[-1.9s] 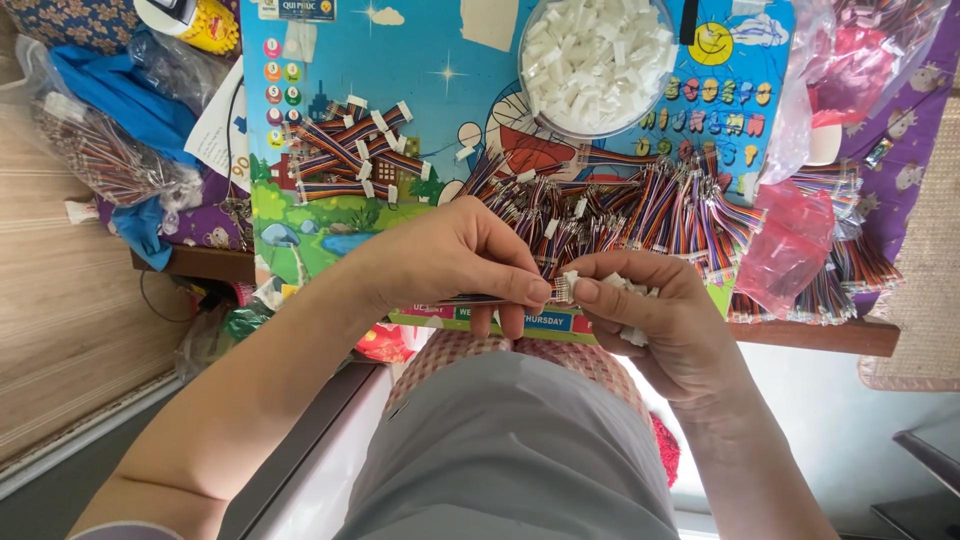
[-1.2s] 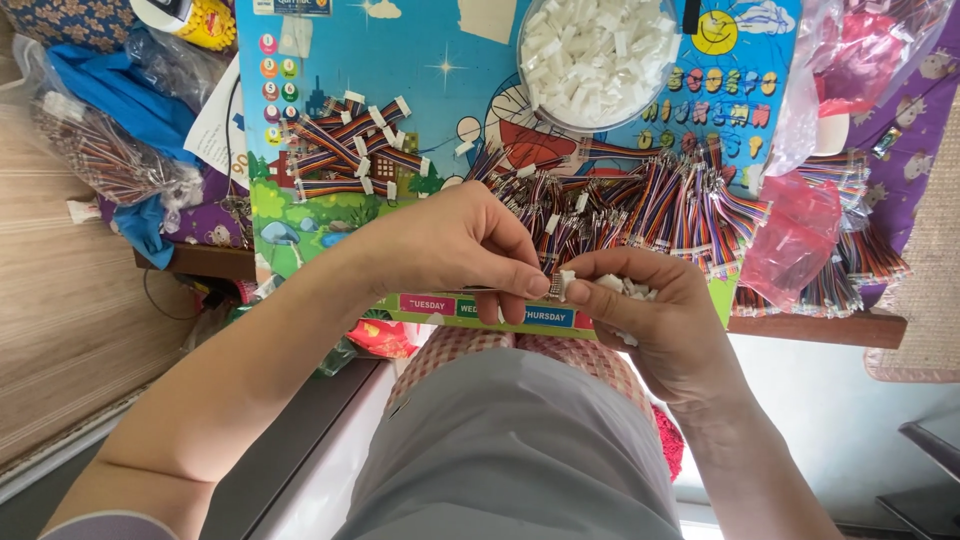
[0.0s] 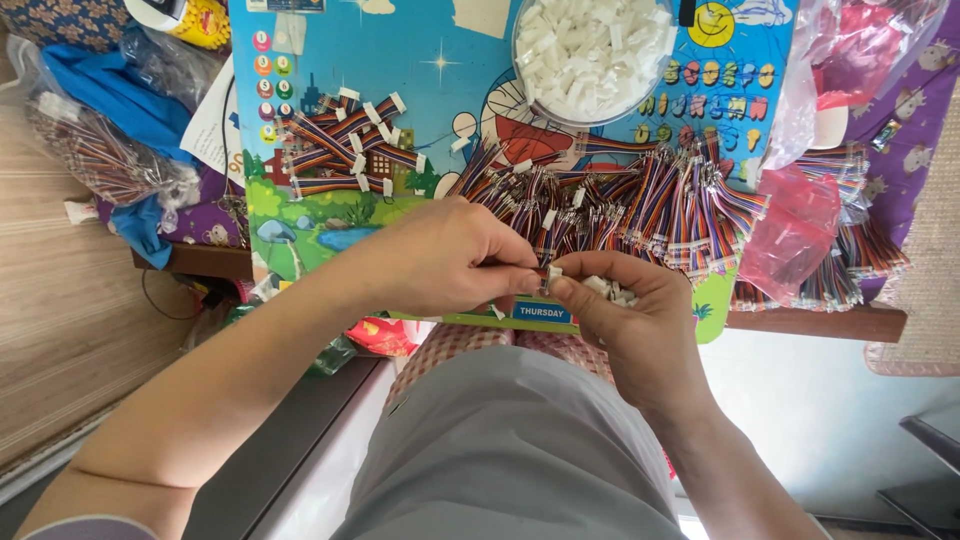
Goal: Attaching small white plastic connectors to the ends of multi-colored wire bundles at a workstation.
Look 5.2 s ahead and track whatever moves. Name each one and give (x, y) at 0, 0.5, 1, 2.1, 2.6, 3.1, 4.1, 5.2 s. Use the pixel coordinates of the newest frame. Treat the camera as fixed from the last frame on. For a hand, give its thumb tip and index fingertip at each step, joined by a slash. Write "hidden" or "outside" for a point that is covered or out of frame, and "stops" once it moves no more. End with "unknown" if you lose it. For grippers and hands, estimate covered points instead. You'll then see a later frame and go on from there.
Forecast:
multi-colored wire bundle: (510, 272) (447, 204) (382, 135) stops
multi-colored wire bundle: hidden hidden hidden (535, 275) (537, 263) (537, 287) (501, 322) (522, 312)
handful of white plastic connectors: (609, 291) (608, 262) hidden hidden (625, 286) (609, 294) (625, 302) (627, 309)
small white plastic connector: (554, 274) (484, 201) (417, 114) stops
small white plastic connector: hidden hidden hidden hidden hidden (572, 267) (568, 301) (571, 310)
left hand: (526, 275)/(525, 305) (460, 217)/(470, 234) (515, 233)/(500, 243) (577, 244)/(582, 275) (560, 252)/(574, 265) (567, 302)/(576, 307) (548, 318)/(553, 331) (539, 318)/(555, 326)
right hand: (549, 283)/(555, 270) (563, 252)/(561, 248) (567, 256)/(556, 277) (613, 230)/(595, 229) (622, 216)/(578, 213) (592, 251)/(573, 248) (578, 317)/(568, 287) (573, 322)/(575, 298)

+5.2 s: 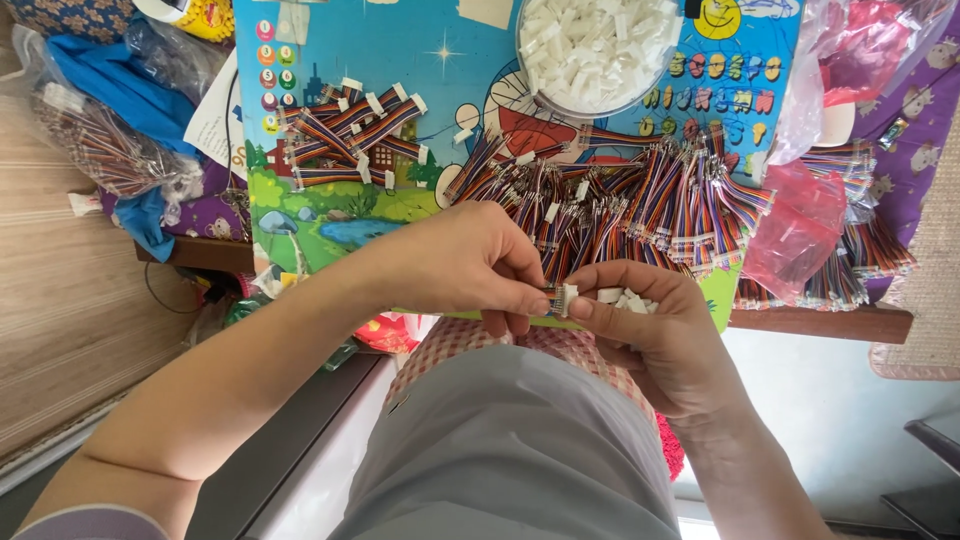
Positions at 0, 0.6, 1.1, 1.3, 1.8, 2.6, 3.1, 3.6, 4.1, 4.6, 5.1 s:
multi-colored wire bundle: (518, 299) (518, 278) (510, 270) (420, 154) (371, 129) stops
multi-colored wire bundle: hidden hidden hidden hidden (526, 240) (533, 266) (534, 314) (540, 317) (535, 299) (542, 301) (536, 292)
handful of white plastic connectors: (626, 301) (614, 297) (594, 298) (616, 260) hidden hidden hidden hidden (632, 314) (620, 317) (605, 288)
small white plastic connector: (569, 299) (565, 282) (547, 279) (457, 153) (406, 111) stops
left hand: (536, 309)/(552, 317) (534, 288)/(530, 318) (527, 277)/(520, 298) (441, 174)/(444, 191) (518, 248)/(501, 258) (559, 223)/(576, 234) (589, 294)/(588, 320) (592, 291)/(585, 323) (578, 284)/(579, 292) (566, 312)/(578, 316) (564, 296)/(581, 297)
right hand: (571, 314)/(573, 291) (555, 292)/(563, 273) (539, 292)/(544, 278) (576, 247)/(573, 236) (537, 270)/(537, 267) (573, 284)/(560, 280) (580, 257)/(567, 245) (595, 270)/(585, 253) (607, 246)/(586, 253) (593, 274)/(574, 241) (580, 250)/(578, 227)

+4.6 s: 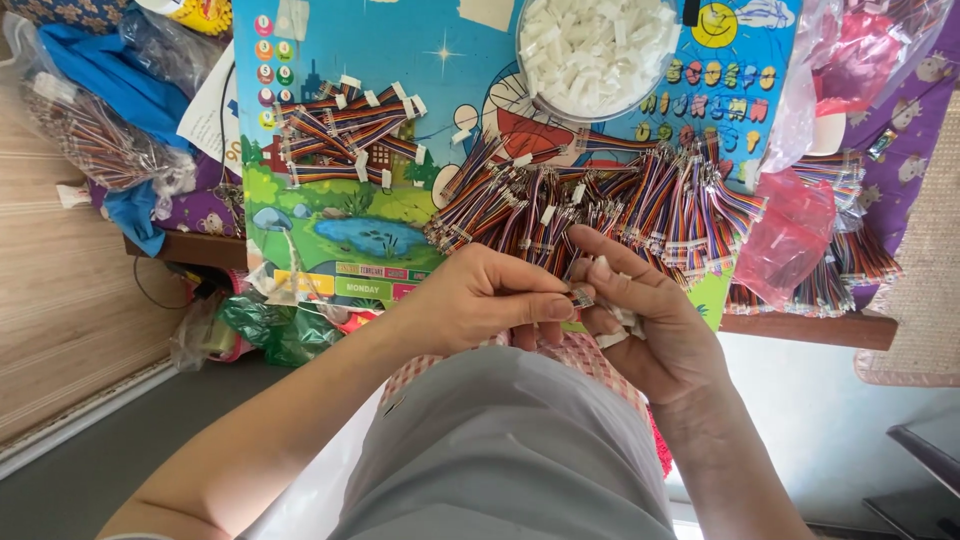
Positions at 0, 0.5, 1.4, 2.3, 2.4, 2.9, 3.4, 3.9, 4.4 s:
multi-colored wire bundle: (543, 300) (537, 292) (527, 288) (510, 295) (510, 298) (511, 302) (518, 285) (526, 291) (527, 302)
handful of white plastic connectors: (619, 318) (605, 289) (614, 297) (622, 291) (623, 294) (622, 296) (621, 292) (630, 293) (631, 298)
small white plastic connector: hidden (577, 235) hidden (566, 292) (566, 294) (568, 300) (564, 283) (571, 287) (571, 292)
left hand: (566, 311)/(578, 316) (565, 295)/(581, 297) (557, 299)/(572, 308) (541, 299)/(545, 312) (541, 300)/(546, 309) (540, 304)/(550, 312) (550, 293)/(555, 311) (549, 271)/(549, 298) (555, 285)/(561, 308)
right hand: (593, 274)/(575, 241) (581, 251)/(579, 228) (569, 302)/(556, 277) (577, 304)/(570, 280) (574, 307)/(569, 284) (576, 311)/(569, 289) (559, 295)/(569, 276) (571, 295)/(573, 276) (569, 306)/(570, 284)

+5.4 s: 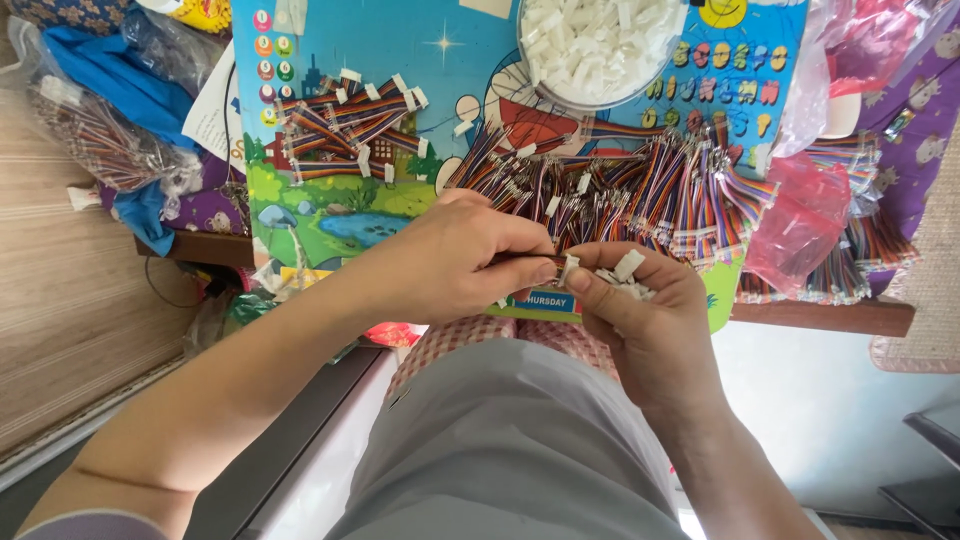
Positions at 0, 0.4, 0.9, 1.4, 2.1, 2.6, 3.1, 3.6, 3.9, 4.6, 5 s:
multi-colored wire bundle: (518, 262) (519, 256) (437, 162) (380, 141) stops
multi-colored wire bundle: hidden hidden hidden (550, 222) (527, 248) (534, 256) (563, 317) (536, 361) (530, 351) (531, 354) (512, 337)
handful of white plastic connectors: (626, 278) (622, 276) (622, 256) (592, 295) (582, 325) (594, 310) (604, 323) (614, 337) (620, 345) (590, 363) (607, 374)
small white plastic connector: (570, 268) (569, 268) (478, 162) (419, 150) stops
left hand: (551, 265)/(533, 292) (544, 269)/(535, 268) (468, 173)/(471, 181) (478, 219)/(459, 226) (495, 197)/(510, 216) (556, 259)/(565, 257) (588, 292)/(603, 293) (580, 341)/(584, 347) (563, 340)/(572, 349) (553, 367)/(566, 367) (538, 353)/(549, 355)
right hand: (563, 275)/(572, 260) (572, 274)/(574, 256) (585, 241)/(579, 235) (575, 250)/(556, 256) (535, 293)/(533, 301) (532, 307)/(535, 309) (592, 338)/(579, 342) (583, 297)/(577, 301) (614, 323)/(573, 288) (569, 305)/(564, 315) (565, 330)/(555, 313)

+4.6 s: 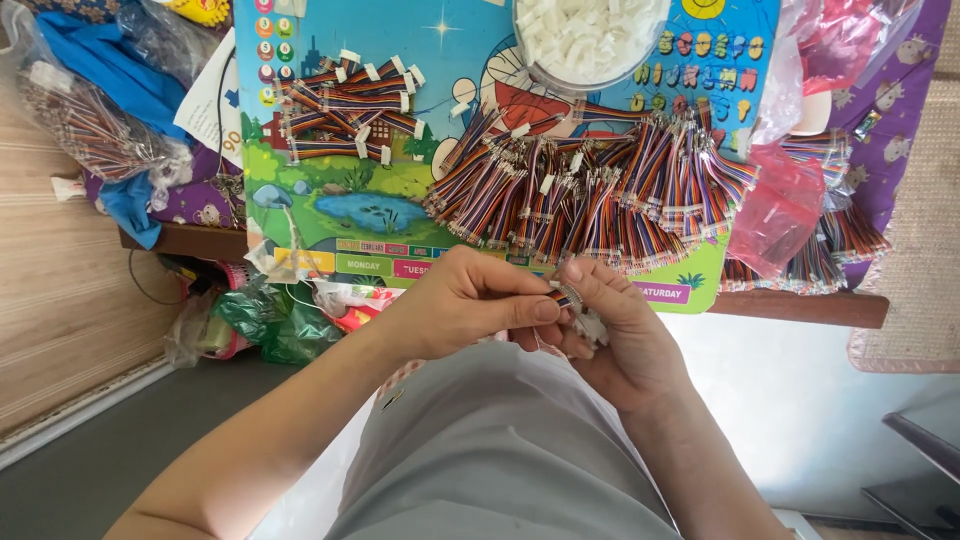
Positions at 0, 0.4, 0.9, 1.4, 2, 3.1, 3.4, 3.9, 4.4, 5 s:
multi-colored wire bundle: (533, 303) (513, 285) (518, 338) (494, 335) (514, 298) (526, 275) (522, 262) (515, 256) (373, 124) (359, 114)
handful of white plastic connectors: (588, 321) (605, 327) (616, 321) (636, 318) (633, 300) (631, 284) (630, 286) (608, 290) (619, 280) (517, 296)
small white plastic connector: hidden (586, 284) (549, 307) (572, 314) (568, 296) (567, 272) (570, 268) (551, 270) (483, 197) (394, 103)
left hand: (554, 314)/(567, 317) (540, 299)/(550, 302) (546, 347)/(558, 348) (545, 337)/(545, 347) (544, 313)/(555, 318) (550, 266)/(547, 291) (551, 267)/(544, 301) (533, 268)/(518, 296) (416, 134)/(404, 118) (490, 248)/(489, 253)
right hand: (568, 266)/(562, 277) (565, 285)/(554, 272) (562, 317)/(555, 307) (584, 323)/(570, 302) (575, 309)/(573, 288) (567, 285)/(569, 270) (564, 280)/(571, 265) (549, 279)/(554, 268) (628, 209)/(583, 234) (494, 259)/(491, 277)

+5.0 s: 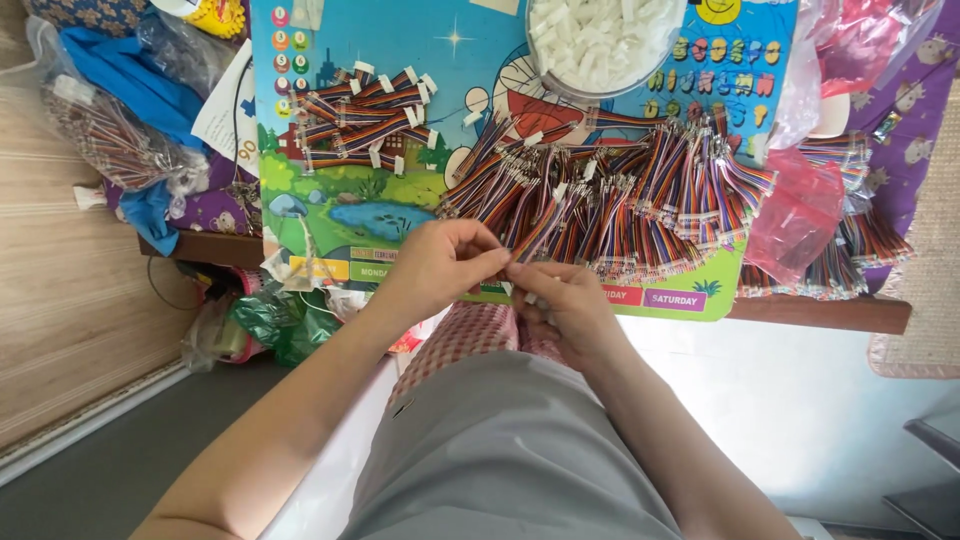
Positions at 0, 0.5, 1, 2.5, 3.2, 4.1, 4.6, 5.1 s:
multi-colored wire bundle: (531, 240) (525, 257) (527, 300) (497, 291) (498, 282) (495, 280) (510, 285) (537, 277)
handful of white plastic connectors: (533, 305) (603, 303) (652, 277) (627, 286) (631, 281) (632, 281) (634, 286) hidden
left hand: (506, 258)/(506, 262) (550, 233)/(567, 239) (580, 276)/(582, 281) (548, 288)/(552, 302) (549, 282)/(563, 289) (546, 282)/(556, 294) (552, 282)/(564, 301) (564, 280)/(574, 301)
right hand: (510, 268)/(506, 285) (543, 310)/(536, 308) (592, 244)/(571, 242) (584, 285)/(568, 263) (583, 286)/(574, 265) stops

